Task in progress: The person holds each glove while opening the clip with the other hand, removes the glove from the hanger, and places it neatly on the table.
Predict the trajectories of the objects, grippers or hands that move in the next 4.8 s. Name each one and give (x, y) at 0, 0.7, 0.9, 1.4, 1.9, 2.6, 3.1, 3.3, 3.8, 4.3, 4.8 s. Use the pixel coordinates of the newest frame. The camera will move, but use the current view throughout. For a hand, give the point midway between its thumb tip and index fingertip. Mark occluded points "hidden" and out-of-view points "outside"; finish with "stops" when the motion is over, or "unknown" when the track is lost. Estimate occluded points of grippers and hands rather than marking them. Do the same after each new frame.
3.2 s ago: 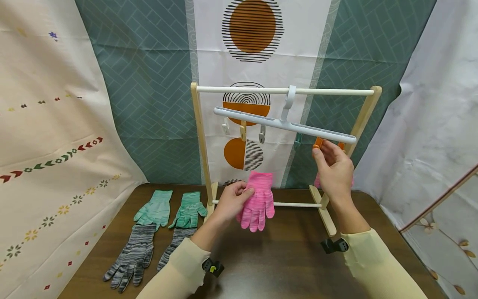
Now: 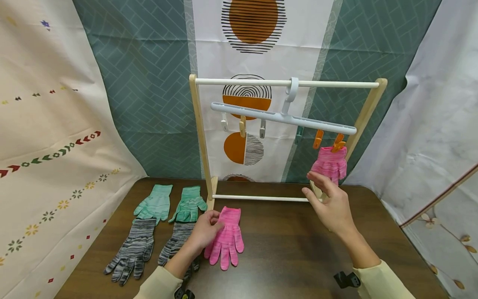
pink glove: (226, 237) (226, 244) (227, 245) (230, 248) stops
pink glove with a stained finger: (330, 164) (330, 164) (330, 164) (330, 164) (330, 164) (330, 164) (330, 164) (330, 164) (330, 164) (325, 169) (328, 175)
left hand: (221, 221) (220, 224) (219, 224) (217, 223) (217, 218) (224, 208) (231, 202) (235, 200) (244, 195) (252, 193) (264, 190)
right hand: (304, 183) (305, 184) (305, 184) (308, 184) (315, 181) (334, 167) (345, 152) (344, 147) (339, 141) (338, 141) (338, 147)

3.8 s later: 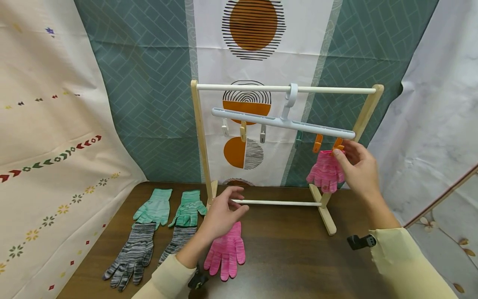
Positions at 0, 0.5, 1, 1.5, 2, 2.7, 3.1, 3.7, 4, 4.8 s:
pink glove with a stained finger: (326, 172) (324, 174) (327, 179) (323, 190) (319, 196) (320, 200) (320, 200) (318, 203) (317, 202) (309, 205)
left hand: (244, 199) (252, 197) (264, 194) (277, 191) (290, 187) (309, 182) (313, 185) (310, 186) (309, 186) (304, 188)
right hand: (338, 145) (337, 146) (337, 152) (332, 158) (330, 163) stops

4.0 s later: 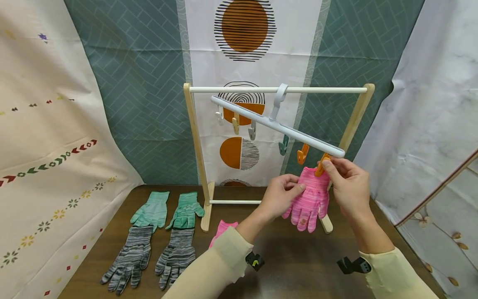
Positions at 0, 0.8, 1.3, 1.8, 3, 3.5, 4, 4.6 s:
pink glove with a stained finger: (309, 199) (302, 201) (297, 203) (290, 206) (280, 216) (277, 221) (274, 225) (271, 233)
left hand: (303, 184) (299, 187) (292, 190) (285, 193) (273, 202) (270, 208) (267, 210) (264, 218)
right hand: (323, 160) (322, 159) (324, 157) (327, 154) (333, 145) (335, 145) (336, 147) (334, 160)

